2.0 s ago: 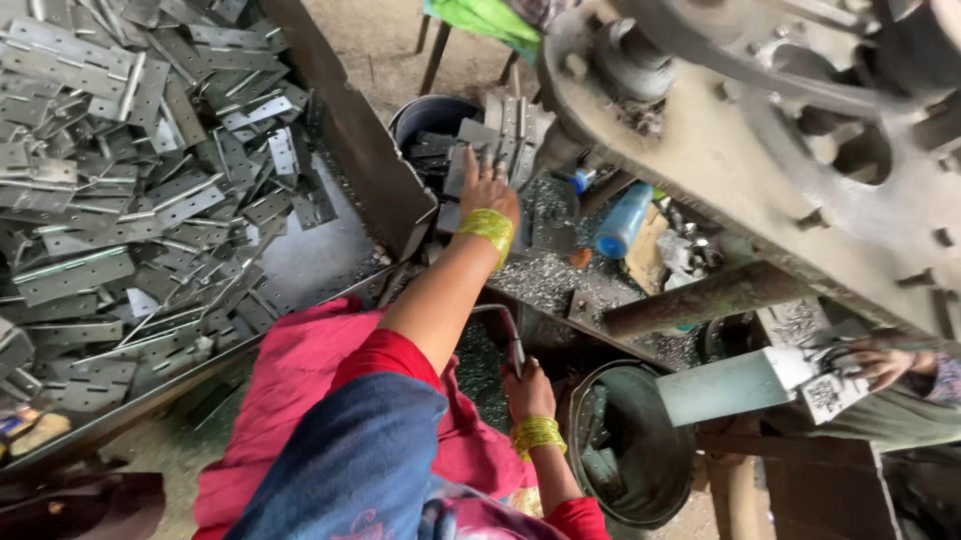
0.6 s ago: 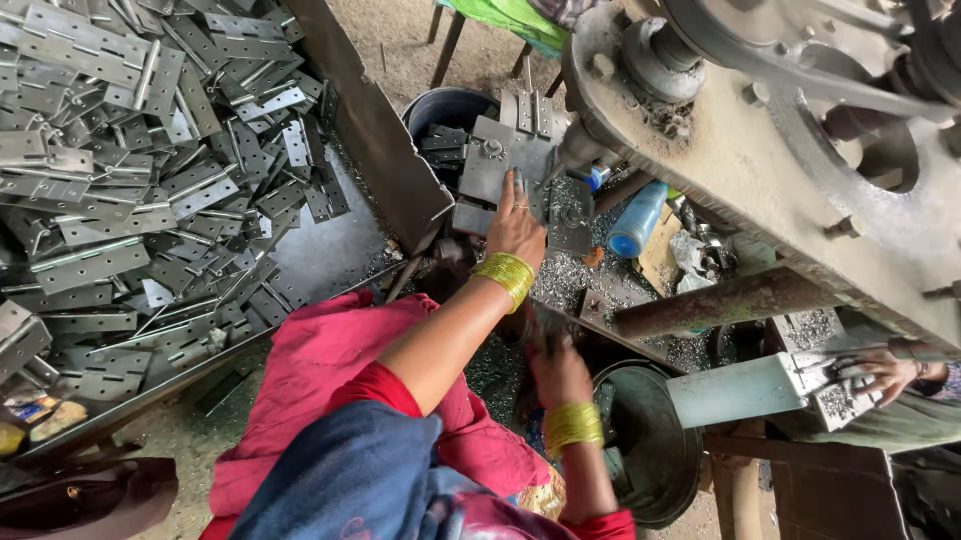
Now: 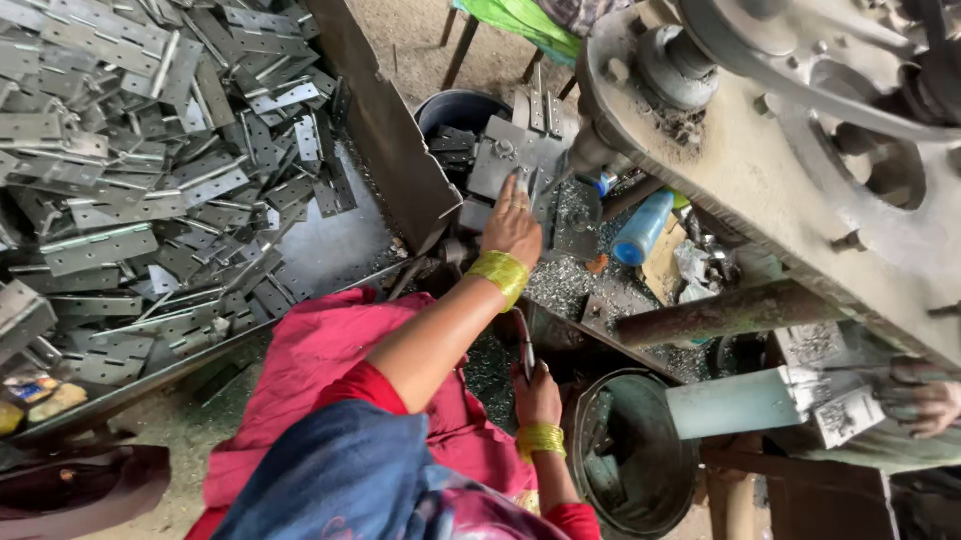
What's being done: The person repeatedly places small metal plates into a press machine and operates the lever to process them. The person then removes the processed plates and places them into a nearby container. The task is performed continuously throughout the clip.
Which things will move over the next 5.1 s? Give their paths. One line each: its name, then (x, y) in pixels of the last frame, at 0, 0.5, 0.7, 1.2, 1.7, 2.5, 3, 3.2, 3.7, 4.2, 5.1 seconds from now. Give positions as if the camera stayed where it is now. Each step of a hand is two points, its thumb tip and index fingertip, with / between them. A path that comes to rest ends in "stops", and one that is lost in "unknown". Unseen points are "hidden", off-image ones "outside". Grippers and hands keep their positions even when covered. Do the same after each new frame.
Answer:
press lever with red handle: (524, 342) (526, 339) (545, 331) (536, 327) (550, 295) (534, 291) (544, 315) (542, 312) (525, 339) stops
steel hinge plate: (526, 186) (530, 173) (532, 164) hidden hidden hidden hidden hidden hidden hidden hidden
steel hinge plate: hidden hidden hidden hidden (211, 159) (297, 211) (523, 223) (524, 213) (530, 170) (536, 154) (541, 126)
left hand: (529, 235)/(519, 226) (523, 214)/(523, 190) (525, 214)/(524, 202) (515, 250)/(519, 217) (261, 185)/(233, 160) (318, 221)/(307, 211) (523, 266)/(518, 258) (528, 256)/(522, 247) (518, 249)/(514, 241) (521, 242)/(516, 222) (528, 197)/(528, 176)
right hand: (516, 362)/(533, 362) (513, 367)/(532, 371) (534, 356)/(550, 360) (533, 359)/(549, 357) (584, 301)/(603, 300) (559, 312)/(568, 310) (551, 316)/(565, 311) (551, 317)/(567, 312) (513, 367)/(532, 367) (516, 363)/(534, 364) (513, 366)/(529, 372)

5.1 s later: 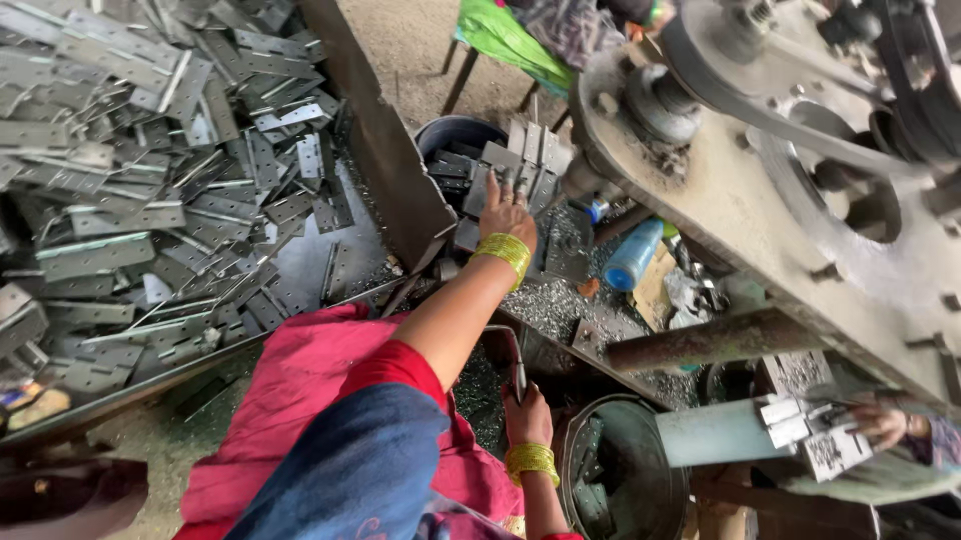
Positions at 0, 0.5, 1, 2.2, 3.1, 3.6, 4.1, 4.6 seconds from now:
press lever with red handle: (517, 363) (534, 318) (544, 327) (531, 342) (534, 350) (529, 349) (540, 317) (546, 333)
steel hinge plate: hidden (510, 249) (537, 207) (521, 209) (529, 193) hidden hidden hidden
steel hinge plate: (336, 272) (336, 272) (336, 272) (336, 272) (336, 272) (336, 272) (354, 250) (518, 257)
left hand: (522, 221)/(522, 201) (497, 280)/(508, 251) (545, 243)/(550, 227) (521, 255)/(508, 252) (512, 249)/(520, 218) (492, 273)/(501, 253) (355, 256)/(341, 247) (529, 288)/(529, 268)
right hand: (503, 388)/(519, 395) (555, 317)/(581, 309) (564, 307)/(584, 301) (529, 371)/(543, 371) (528, 378)/(543, 381) (519, 377)/(536, 375) (574, 316)/(590, 314) (561, 316)/(578, 314)

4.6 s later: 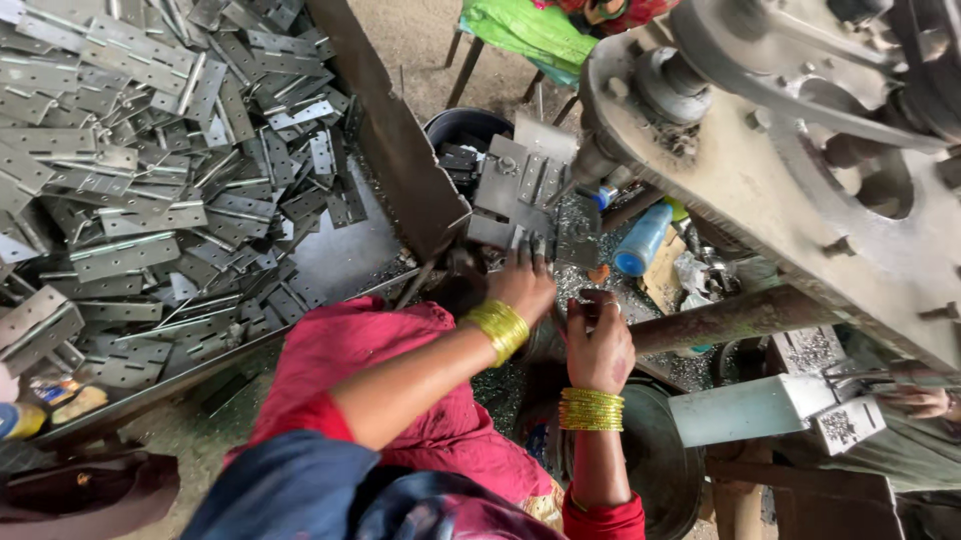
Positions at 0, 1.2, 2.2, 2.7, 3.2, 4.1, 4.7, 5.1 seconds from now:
press lever with red handle: (560, 320) (528, 351) (533, 345) (557, 328) (548, 317) (539, 338) (547, 329) (537, 338)
steel hinge plate: (530, 245) (543, 165) (543, 139) hidden hidden hidden hidden hidden
steel hinge plate: hidden hidden hidden (568, 212) (530, 229) (534, 186) (536, 177) hidden
left hand: (541, 276)/(540, 257) (518, 242)/(516, 232) (525, 222)/(528, 200) (558, 242)/(566, 232) (523, 264)/(518, 255) (514, 236)/(517, 213) (532, 223)/(524, 216) (531, 246)/(532, 215)
right hand: (574, 302)/(591, 299) (518, 375)/(534, 375) (524, 373)/(544, 377) (573, 308)/(594, 299) (555, 323)/(578, 317) (534, 361)/(550, 359) (542, 355)/(558, 352) (531, 369)/(547, 373)

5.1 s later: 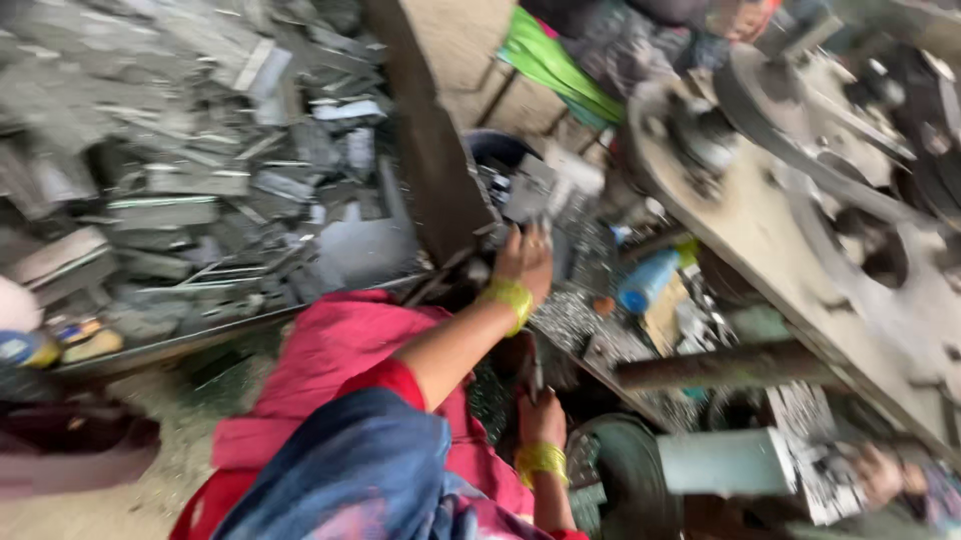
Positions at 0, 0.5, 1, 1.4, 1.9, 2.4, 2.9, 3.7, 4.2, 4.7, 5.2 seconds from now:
press lever with red handle: (533, 360) (562, 318) (560, 315) (573, 323) (562, 322) (535, 355) (532, 353) (533, 363) (528, 360) (548, 342) (540, 323)
steel hinge plate: hidden hidden (233, 161) (463, 295) (544, 257) (556, 207) (566, 186) (566, 175) (567, 167) stops
steel hinge plate: hidden hidden hidden hidden hidden hidden hidden hidden hidden (569, 226) (537, 247)
left hand: (541, 268)/(547, 239) (247, 173)/(236, 140) (266, 188)/(262, 179) (448, 284)/(454, 276) (541, 292)/(547, 274) (538, 278)/(530, 276) (542, 257)/(539, 246) (537, 242)/(538, 228) (535, 247)/(536, 231) (564, 256)/(566, 250) (525, 281)/(518, 274)
right hand: (523, 390)/(537, 397) (575, 346)/(601, 352) (571, 341)/(595, 340) (480, 334)/(485, 314) (569, 328)/(592, 302) (529, 376)/(546, 370) (529, 377)/(543, 385) (528, 380)/(542, 386) (532, 376)/(556, 368) (568, 330)/(591, 325) (552, 332)/(571, 325)

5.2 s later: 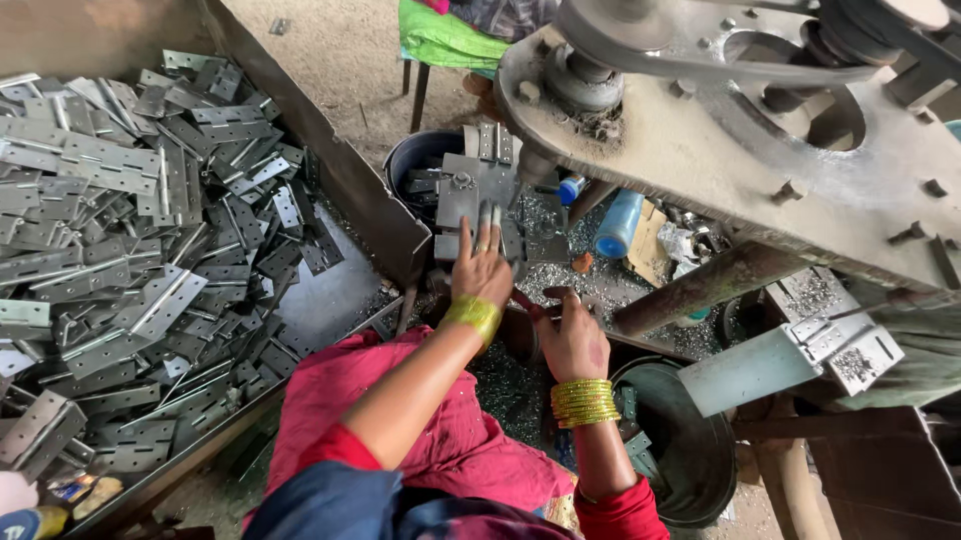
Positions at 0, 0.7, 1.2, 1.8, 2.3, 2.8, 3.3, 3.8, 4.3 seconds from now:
press lever with red handle: (526, 305) (524, 344) (529, 343) (540, 332) (528, 347) (527, 354) (547, 319) (538, 303) (524, 307)
steel hinge plate: (497, 233) (490, 224) (491, 224) (498, 208) (496, 193) (499, 184) hidden hidden hidden
steel hinge plate: hidden hidden hidden hidden hidden hidden hidden (204, 259) (460, 248)
left hand: (497, 269)/(489, 265) (501, 251)/(490, 232) (508, 252)/(492, 227) (506, 244)/(494, 245) (491, 232)/(487, 223) (507, 226)/(497, 212) (425, 299)/(431, 288) (218, 285)/(204, 272) (457, 263)/(461, 251)
right hand: (536, 311)/(553, 297) (528, 370)/(544, 367) (528, 366)/(545, 364) (537, 361)/(553, 362) (529, 369)/(545, 372) (529, 375)/(548, 373) (556, 354)/(579, 343) (550, 329)/(572, 325) (532, 337)/(551, 326)

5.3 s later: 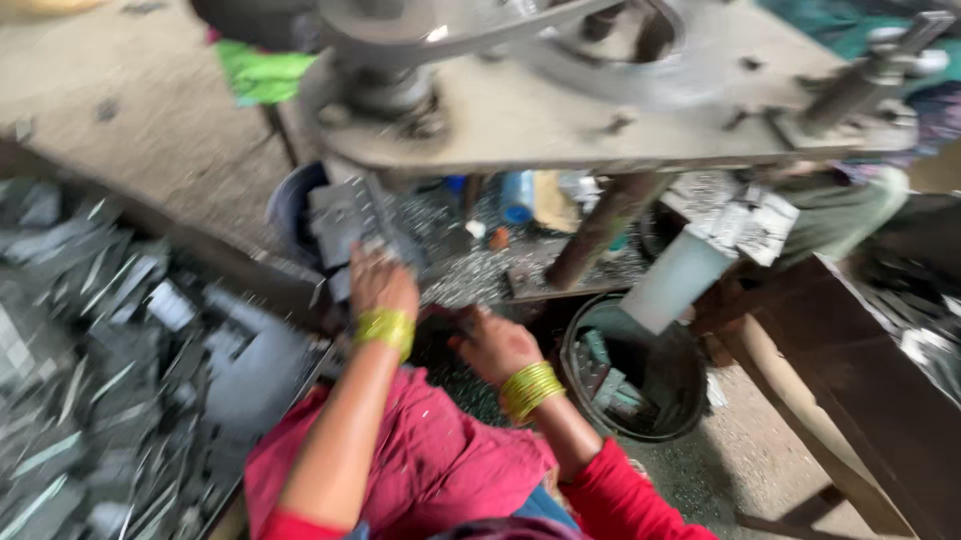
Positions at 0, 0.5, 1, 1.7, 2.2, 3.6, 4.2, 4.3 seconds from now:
press lever with red handle: (447, 316) (478, 337) (485, 331) (477, 339) (480, 336) (457, 311) (476, 337) (475, 332)
steel hinge plate: (375, 228) (382, 201) (390, 188) (370, 173) (369, 159) hidden hidden hidden
steel hinge plate: hidden hidden hidden hidden hidden (408, 251) (399, 234) (398, 237)
left hand: (412, 274)/(397, 269) (421, 262)/(409, 263) (423, 248)/(412, 244) (400, 251)/(391, 238) (403, 230)/(389, 212) (431, 275)/(424, 253) (430, 254)/(402, 244) (427, 256)/(399, 240)
right hand: (456, 340)/(472, 318) (483, 362)/(498, 351) (492, 349)/(505, 343) (484, 364)/(502, 353) (488, 362)/(505, 349) (472, 309)/(480, 294) (482, 355)/(492, 334) (484, 360)/(499, 347)

